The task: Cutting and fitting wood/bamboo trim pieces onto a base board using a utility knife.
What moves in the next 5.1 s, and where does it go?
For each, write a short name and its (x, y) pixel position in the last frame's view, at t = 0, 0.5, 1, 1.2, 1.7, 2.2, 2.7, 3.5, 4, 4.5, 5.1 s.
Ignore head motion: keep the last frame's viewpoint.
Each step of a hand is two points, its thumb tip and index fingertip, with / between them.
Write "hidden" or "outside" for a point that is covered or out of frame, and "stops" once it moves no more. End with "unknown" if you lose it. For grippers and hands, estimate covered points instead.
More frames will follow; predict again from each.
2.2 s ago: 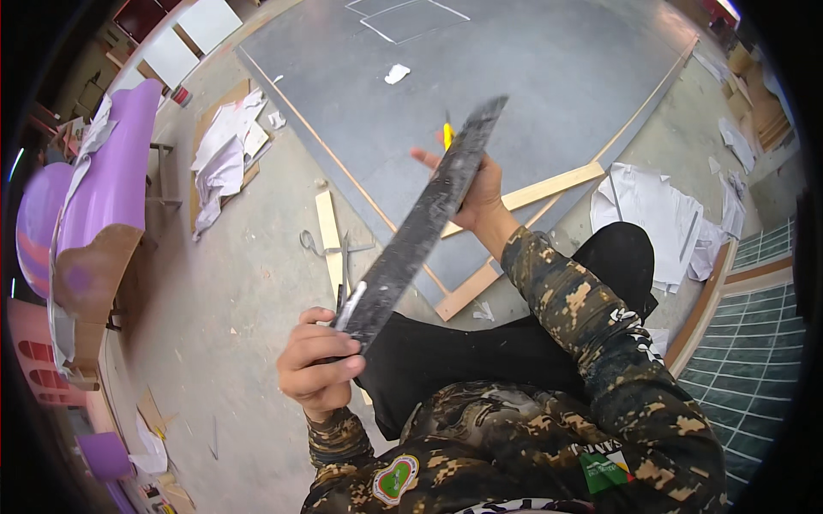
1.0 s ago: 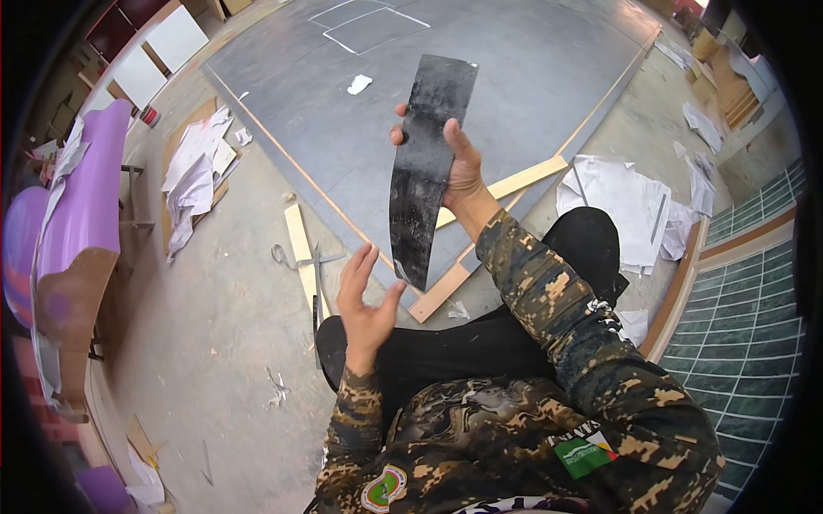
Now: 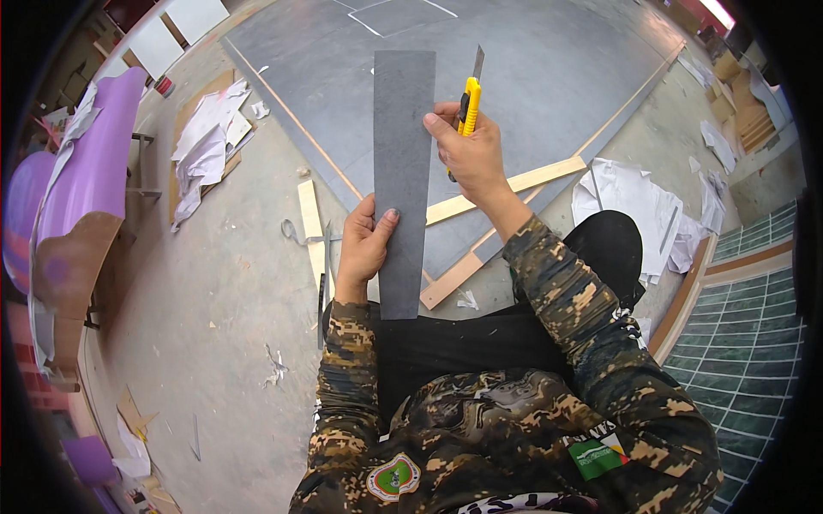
gray laminate strip: (403, 184) (400, 203) (410, 271) (406, 315) (419, 319) (429, 317) (434, 314) (409, 326) (413, 325) (425, 312) (427, 311)
yellow utility knife: (469, 105) (504, 90) (493, 231) (495, 272) (496, 267) (502, 261) (505, 259) (479, 242) (516, 231) (500, 258) (503, 258)
left hand: (395, 211)/(399, 196) (377, 219)/(389, 203) (406, 258)/(402, 262) (414, 297)/(411, 301) (417, 304)/(416, 309) (422, 302)/(420, 309) (429, 304)/(420, 313) (420, 315)/(420, 313) (426, 313)/(426, 313) (417, 307)/(420, 309) (424, 306)/(417, 313)
right hand: (426, 117)/(431, 109) (461, 93)/(470, 84) (474, 234)/(482, 238) (477, 276)/(488, 280) (478, 270)/(489, 279) (482, 264)/(493, 272) (486, 262)/(495, 271) (479, 250)/(485, 248) (500, 237)/(501, 244) (486, 265)/(494, 268) (487, 266)/(499, 269)

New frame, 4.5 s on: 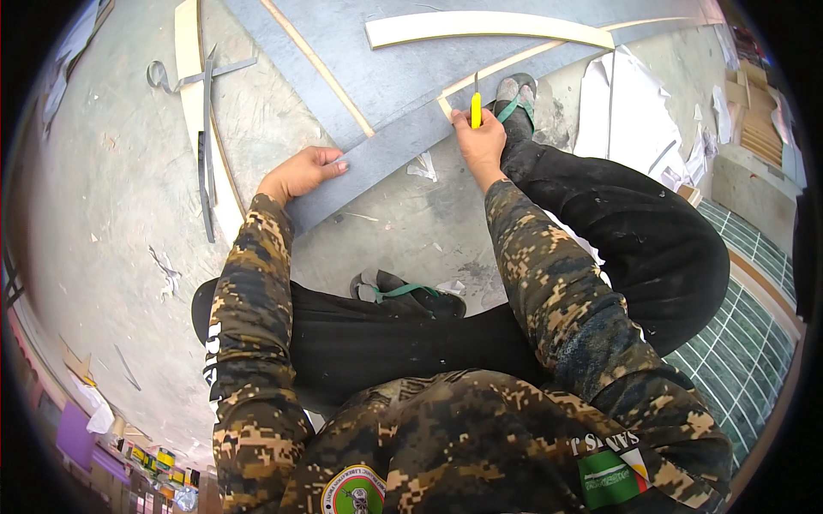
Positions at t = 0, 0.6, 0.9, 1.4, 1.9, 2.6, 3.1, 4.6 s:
left hand: (348, 166)/(351, 166) (359, 165)/(346, 172) (357, 163)/(345, 169) (356, 159)/(349, 164) (353, 159)/(343, 167) (351, 161)/(343, 170) (355, 155)/(342, 174) (349, 155)/(330, 176)
right hand: (454, 115)/(464, 121) (454, 117)/(470, 124) (455, 114)/(470, 119) (458, 114)/(470, 117) (456, 114)/(467, 117) (455, 115)/(464, 117) (454, 113)/(464, 117) (437, 109)/(452, 129)

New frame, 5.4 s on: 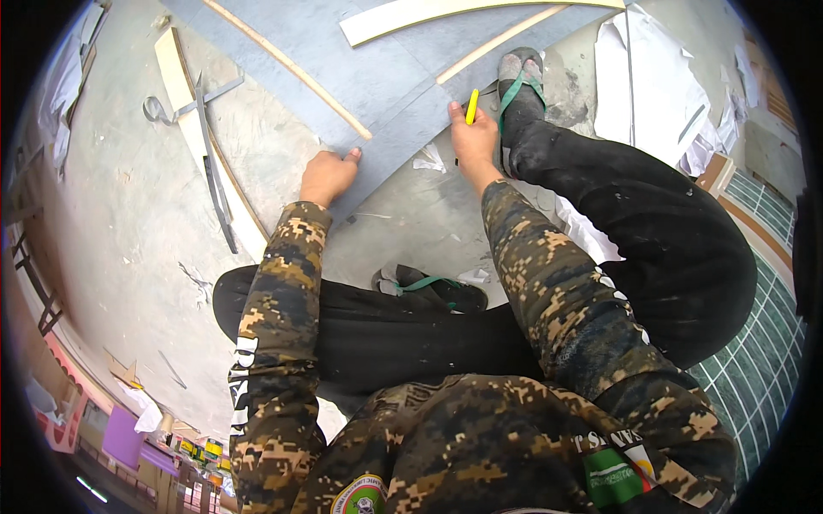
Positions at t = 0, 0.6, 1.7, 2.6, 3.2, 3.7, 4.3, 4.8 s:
gray laminate strip: (369, 163) (372, 161) (364, 165) (337, 186) (353, 189) stops
yellow utility knife: (471, 108) (472, 106) (468, 98) (469, 95) (471, 98) (474, 92) (468, 89) (472, 95)
left hand: (357, 151)/(340, 169) (357, 151)/(340, 169) (354, 152)/(319, 158) (435, 168)/(401, 122) (435, 164)/(402, 122) (436, 167)/(399, 122) (449, 166)/(414, 118) (428, 144)/(401, 103)
right hand: (450, 106)/(456, 122) (450, 102)/(455, 116) (424, 101)/(461, 121) (427, 100)/(461, 120) (429, 100)/(467, 117) (447, 88)/(470, 108) (425, 95)/(470, 105) (432, 94)/(470, 108)

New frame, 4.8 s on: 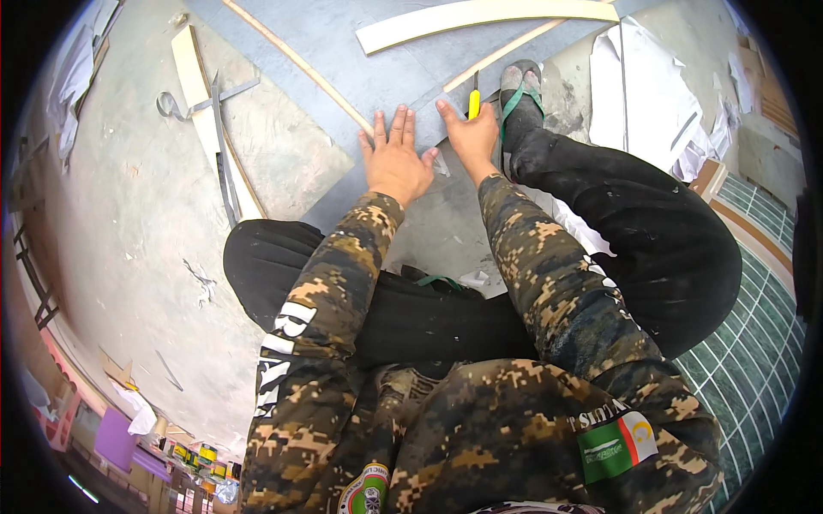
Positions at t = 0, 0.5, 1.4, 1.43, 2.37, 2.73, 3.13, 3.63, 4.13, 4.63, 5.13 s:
yellow utility knife: (473, 104) (475, 102) (591, 3) (608, 3) (533, 6) (539, 10) (541, 26) (543, 49) (549, 48) (547, 50) (556, 42)
long pale wooden slat: (489, 10) (489, 10) (489, 10) (489, 10) (488, 14) (485, 15) (480, 94) stops
left hand: (432, 149)/(407, 110) (419, 145)/(403, 108) (388, 116)/(362, 79) (385, 118)/(359, 81) (325, 123)/(313, 110) (355, 153)/(336, 142) (404, 171)/(356, 133) (387, 185)/(364, 157) (386, 191)/(363, 164) (505, 106)/(482, 80) (505, 99)/(481, 75)
right hand: (436, 103)/(472, 117) (455, 100)/(475, 117) (589, 27)/(599, 16) (611, 25)/(618, 14) (542, 19)/outside (542, 22)/outside (540, 55)/(523, 33) (549, 64)/(534, 37) (558, 66)/(541, 36) (559, 66)/(542, 40) (566, 57)/(550, 33)

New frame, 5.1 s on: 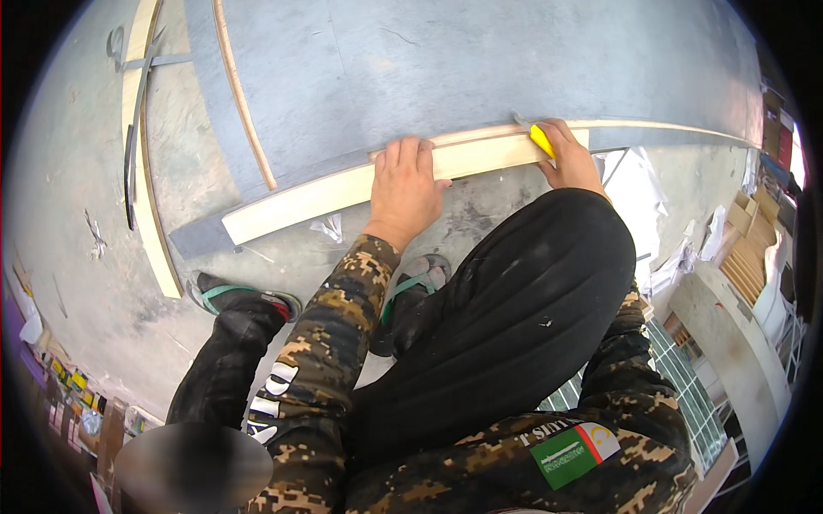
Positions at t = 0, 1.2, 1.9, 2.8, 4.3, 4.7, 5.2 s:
yellow utility knife: (541, 140) (587, 133) (599, 122) (596, 120) (596, 123) (604, 124) (423, 71)
long pale wooden slat: (414, 170) (413, 169) (411, 165) (411, 160) (399, 171) (400, 172) (258, 227)
left hand: (442, 181)/(429, 144) (439, 180)/(427, 145) (434, 168)/(428, 138) (441, 164)/(432, 137) (233, 235)/(257, 247) (242, 239)/(290, 212) (248, 235)/(293, 221)
right hand: (542, 161)/(540, 128) (574, 140)/(579, 120) (579, 129)/(603, 114) (576, 129)/(610, 109) (577, 127)/(610, 115) (586, 130)/(616, 118) (437, 97)/(418, 55)

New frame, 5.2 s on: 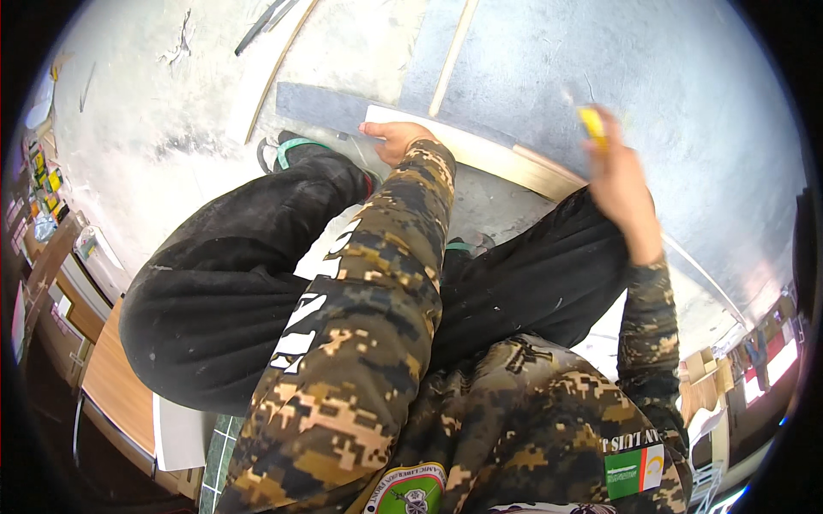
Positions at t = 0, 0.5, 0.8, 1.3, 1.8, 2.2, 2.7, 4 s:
yellow utility knife: (593, 126) (454, 135) (454, 134) (452, 133) (450, 132) (448, 132) (456, 135) (497, 150)
right hand: (590, 149)/(596, 113) (470, 152)/(467, 130) (477, 151)/(463, 126) (473, 150)/(468, 130) (473, 149)/(473, 139) (472, 148)/(470, 135) (480, 149)/(477, 136) (522, 167)/(515, 148)

